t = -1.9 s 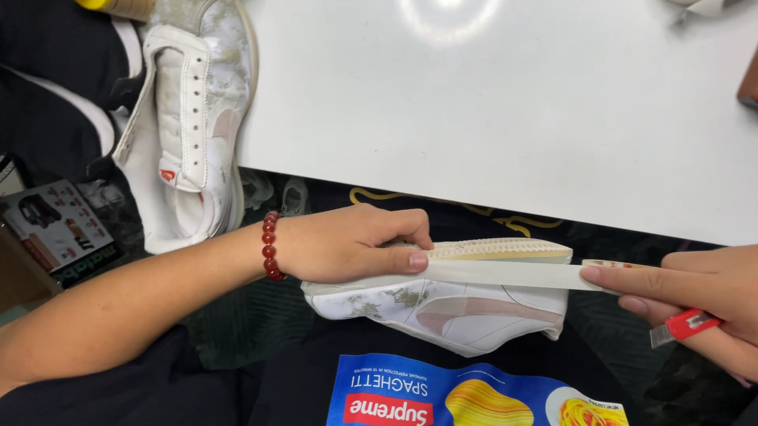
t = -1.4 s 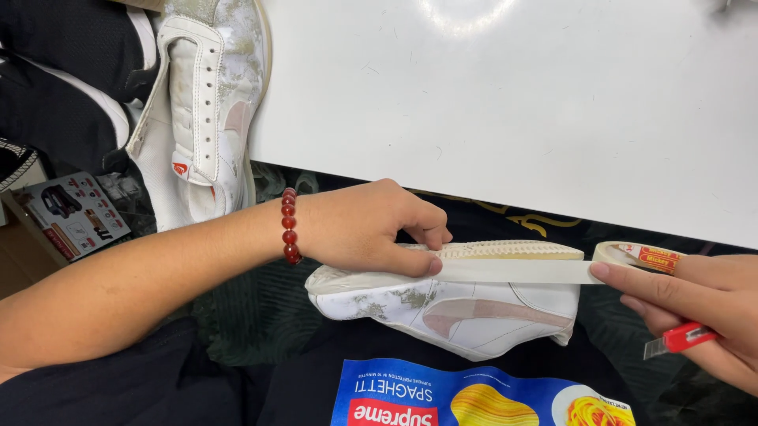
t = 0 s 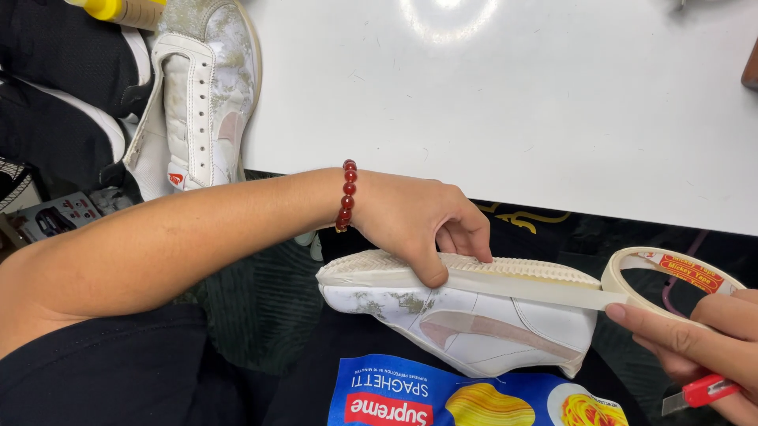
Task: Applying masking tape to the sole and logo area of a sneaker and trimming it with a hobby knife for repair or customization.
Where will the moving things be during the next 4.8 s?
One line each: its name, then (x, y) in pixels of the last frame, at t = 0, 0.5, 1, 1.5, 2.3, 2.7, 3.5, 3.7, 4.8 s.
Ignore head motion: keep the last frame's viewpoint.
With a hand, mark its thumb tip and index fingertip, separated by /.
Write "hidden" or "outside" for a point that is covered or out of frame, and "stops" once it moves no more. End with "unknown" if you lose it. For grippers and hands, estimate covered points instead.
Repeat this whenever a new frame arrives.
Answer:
narrow masking tape roll with orange label: (673, 291) (669, 316) (658, 314) (656, 313) (653, 325) (660, 349) (645, 331) (645, 331) (642, 326)
red hobby knife: (705, 392) (708, 408) (680, 397) (675, 397) (677, 412) outside (677, 412) (668, 408) (650, 402)
left hand: (434, 284)/(481, 262) (428, 295)/(476, 271) (444, 293)/(476, 274) (424, 294)/(474, 269) (469, 290)/(477, 275) (468, 293)/(477, 276) (455, 290)/(482, 273) (460, 291)/(480, 275) (480, 297)/(484, 279)
right hand: (646, 356)/(615, 312) (636, 368)/(610, 325) (638, 368)/(599, 316) (631, 371)/(596, 318) (625, 382)/(591, 330) (641, 415)/(601, 361) (628, 391)/(594, 339) (622, 386)/(586, 332) (617, 385)/(577, 328)

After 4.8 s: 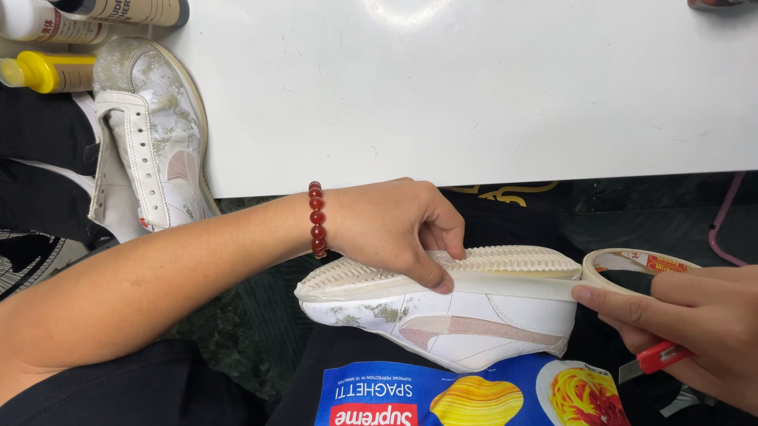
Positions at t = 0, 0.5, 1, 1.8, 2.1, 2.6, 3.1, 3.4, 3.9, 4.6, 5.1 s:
narrow masking tape roll with orange label: (642, 279) (673, 309) (679, 330) (647, 281) (648, 283) (644, 282) (646, 281) (651, 284) (647, 279) (657, 307) (643, 281)
red hobby knife: (659, 357) (691, 408) (673, 387) (645, 353) (650, 359) (649, 354) (651, 354) (653, 359) (644, 352) (668, 394) (665, 351)
left hand: (447, 291)/(455, 268) (446, 284)/(455, 260) (434, 289)/(457, 257) (444, 286)/(451, 265) (440, 283)/(449, 267) (440, 287)/(451, 267) (434, 292)/(451, 263) (440, 293)/(455, 266) (468, 283)/(439, 266) (457, 282)/(446, 264) (450, 288)/(448, 261)
right hand: (624, 344)/(575, 291) (644, 399)/(604, 324) (634, 374)/(603, 337) (609, 337)/(575, 291) (617, 342)/(575, 297) (612, 333)/(575, 294) (613, 334)/(573, 292) (615, 337)/(577, 294) (622, 334)/(580, 291) (633, 375)/(590, 318) (622, 331)/(581, 288)

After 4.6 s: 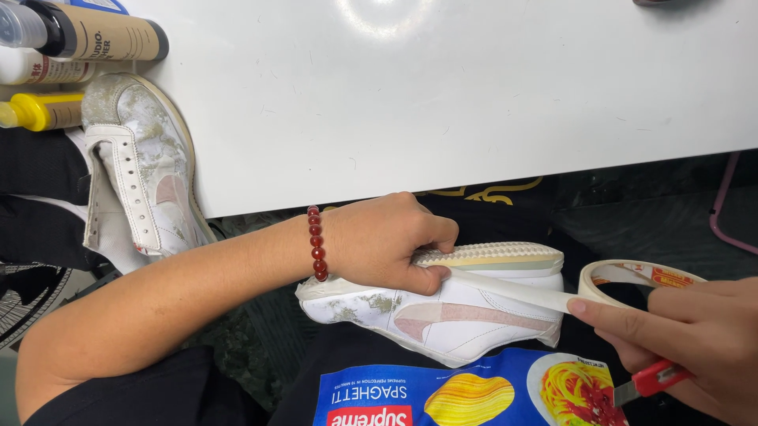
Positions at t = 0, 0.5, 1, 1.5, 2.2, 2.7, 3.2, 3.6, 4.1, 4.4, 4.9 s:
white sneaker with pink swoosh: (435, 299) (433, 302) (428, 286) (407, 290) (400, 273) (371, 158) (376, 174) (384, 182) (386, 209) (389, 213) (399, 204)
narrow masking tape roll with orange label: (642, 293) (627, 268) (596, 188) (565, 161) (555, 108) outside outside outside (556, 37) (554, 26) (537, 14)
red hobby knife: (656, 379) (651, 336) (637, 244) (622, 211) (634, 168) (506, 35) (500, 25) (526, 60) (626, 139) (613, 85) (558, 92)
left hand: (441, 279)/(430, 261) (433, 286)/(431, 259) (417, 276)/(418, 248) (395, 267)/(398, 246) (376, 258)/(388, 211) (340, 138)/(352, 84) (351, 160)/(367, 116) (366, 188)/(371, 131) (370, 220)/(391, 158) (372, 229)/(392, 160) (378, 226)/(397, 157)
right hand: (622, 362)/(578, 308) (608, 319)/(567, 279) (613, 257)/(558, 218) (581, 221)/(531, 198) (585, 167)/(514, 141) (504, 31)/outside (480, 8)/(431, 6) (494, 49)/(447, 36) (586, 126)/(514, 111) (573, 97)/(522, 76) (541, 102)/(503, 75)

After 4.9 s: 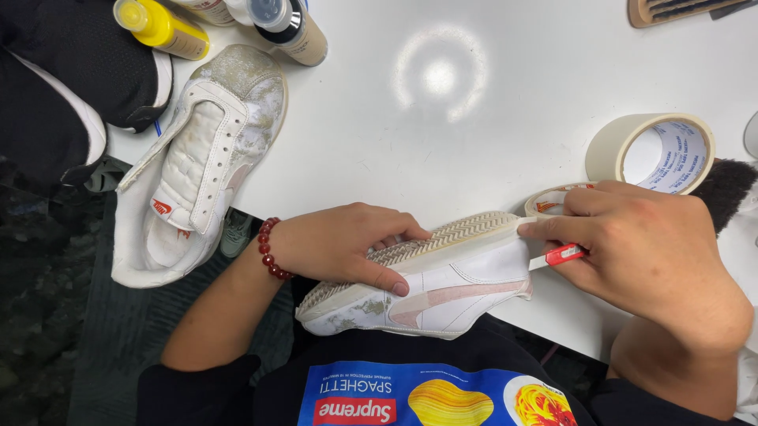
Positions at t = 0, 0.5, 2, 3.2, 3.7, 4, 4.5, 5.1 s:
white sneaker with pink swoosh: (420, 279) (426, 287) (434, 290) (437, 292) (436, 297) (438, 300) (440, 301) (446, 300)
narrow masking tape roll with orange label: (566, 205) (579, 219) (593, 229) (589, 240) (593, 251) (585, 251) (591, 254) (599, 259)
red hobby knife: (560, 256) (576, 278) (575, 294) (567, 301) (573, 315) (566, 310) (566, 313) (588, 329)
left hand: (405, 292)/(426, 239) (443, 296)/(464, 228) (418, 284)/(458, 236) (427, 277)/(447, 241) (434, 280)/(451, 249) (431, 289)/(494, 251) (448, 296)/(480, 257) (474, 274)/(481, 256)
right hand: (546, 256)/(528, 225) (559, 270)/(534, 236) (568, 286)/(534, 241) (573, 303)/(538, 255) (586, 319)/(542, 265) (572, 314)/(534, 270) (574, 316)/(541, 272) (575, 314)/(548, 276)

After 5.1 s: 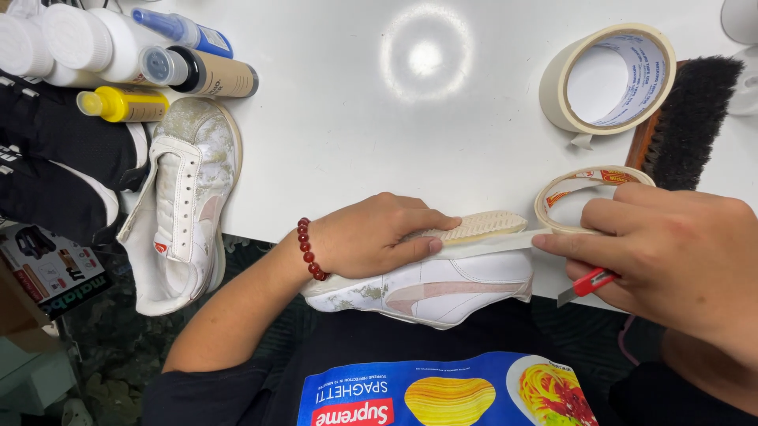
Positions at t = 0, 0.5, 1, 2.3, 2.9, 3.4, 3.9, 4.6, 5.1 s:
white sneaker with pink swoosh: (420, 275) (419, 274) (420, 274) (429, 270) (423, 272) (420, 280) (423, 309) stops
narrow masking tape roll with orange label: (592, 201) (607, 232) (588, 213) (580, 199) (562, 209) (554, 208) (556, 239) (531, 254) (544, 267)
red hobby knife: (591, 283) (608, 321) (588, 273) (569, 257) (570, 259) (555, 264) (584, 312) (585, 272) (588, 276)
left hand: (439, 243)/(456, 224) (433, 255)/(451, 222) (430, 255)/(447, 223) (471, 240)/(441, 225) (468, 236)/(469, 223) (454, 247)/(463, 234) (425, 287)/(457, 256) (426, 287)/(455, 266) (448, 287)/(448, 271)
right hand: (576, 268)/(536, 232) (598, 311)/(548, 260) (563, 266)/(536, 233) (562, 257)/(530, 222) (562, 254)/(526, 228) (544, 256)/(515, 231) (551, 305)/(519, 275) (556, 290)/(515, 265) (552, 292)/(518, 258)

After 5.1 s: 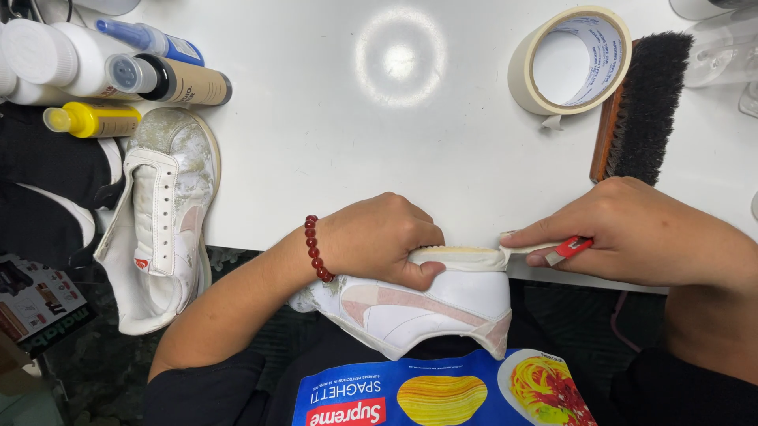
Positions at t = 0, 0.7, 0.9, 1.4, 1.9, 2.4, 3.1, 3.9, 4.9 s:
white sneaker with pink swoosh: (409, 299) (413, 293) (411, 294) (423, 304) (429, 306) (426, 309) (417, 302) (422, 310) (424, 311)
narrow masking tape roll with orange label: (527, 245) (531, 246) (533, 255) (556, 261) (564, 266) (549, 270) (535, 258) (534, 267) (533, 271)
red hobby knife: (570, 248) (576, 257) (586, 269) (604, 289) (613, 305) (576, 323) (551, 304) (567, 328) (576, 317)
left hand: (435, 272)/(434, 257) (468, 264)/(431, 246) (458, 268)/(425, 250) (483, 278)/(434, 253) (491, 276)/(444, 254) (467, 275)/(430, 256) (470, 268)/(471, 250) (467, 288)/(462, 264) (476, 282)/(475, 272)
right hand: (537, 268)/(502, 239) (551, 278)/(516, 248) (545, 288)/(513, 255) (565, 304)/(529, 268) (573, 317)/(538, 276) (565, 332)/(501, 281) (538, 309)/(488, 273) (529, 323)/(493, 286) (531, 322)/(499, 289)

